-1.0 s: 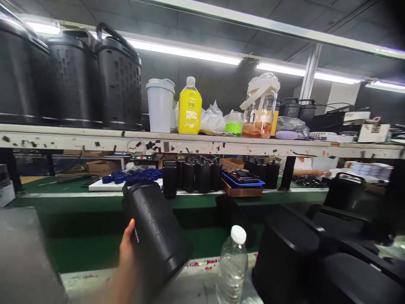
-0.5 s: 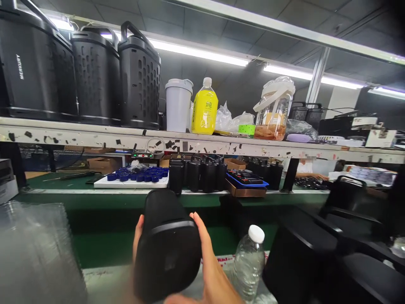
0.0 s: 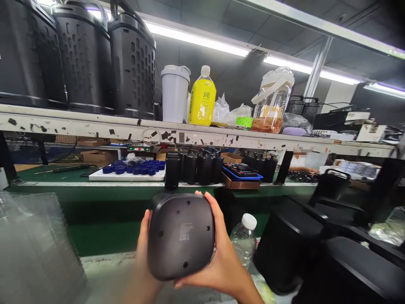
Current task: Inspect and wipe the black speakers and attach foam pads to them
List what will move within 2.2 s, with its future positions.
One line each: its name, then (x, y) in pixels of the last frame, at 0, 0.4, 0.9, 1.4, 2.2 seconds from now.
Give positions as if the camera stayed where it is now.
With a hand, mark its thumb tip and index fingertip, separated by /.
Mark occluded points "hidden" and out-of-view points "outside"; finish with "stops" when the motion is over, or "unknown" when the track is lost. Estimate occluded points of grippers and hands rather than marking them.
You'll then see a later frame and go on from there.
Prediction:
black portable speaker: (181, 236) (198, 232) (178, 244) (172, 244) (177, 246)
left hand: (159, 205)/(179, 208) (174, 235)/(169, 225) (188, 244)/(171, 198) (182, 235)/(168, 203) (187, 243)/(171, 204)
right hand: (172, 288)/(205, 194) (192, 262)/(215, 192) (202, 257)/(215, 203) outside outside

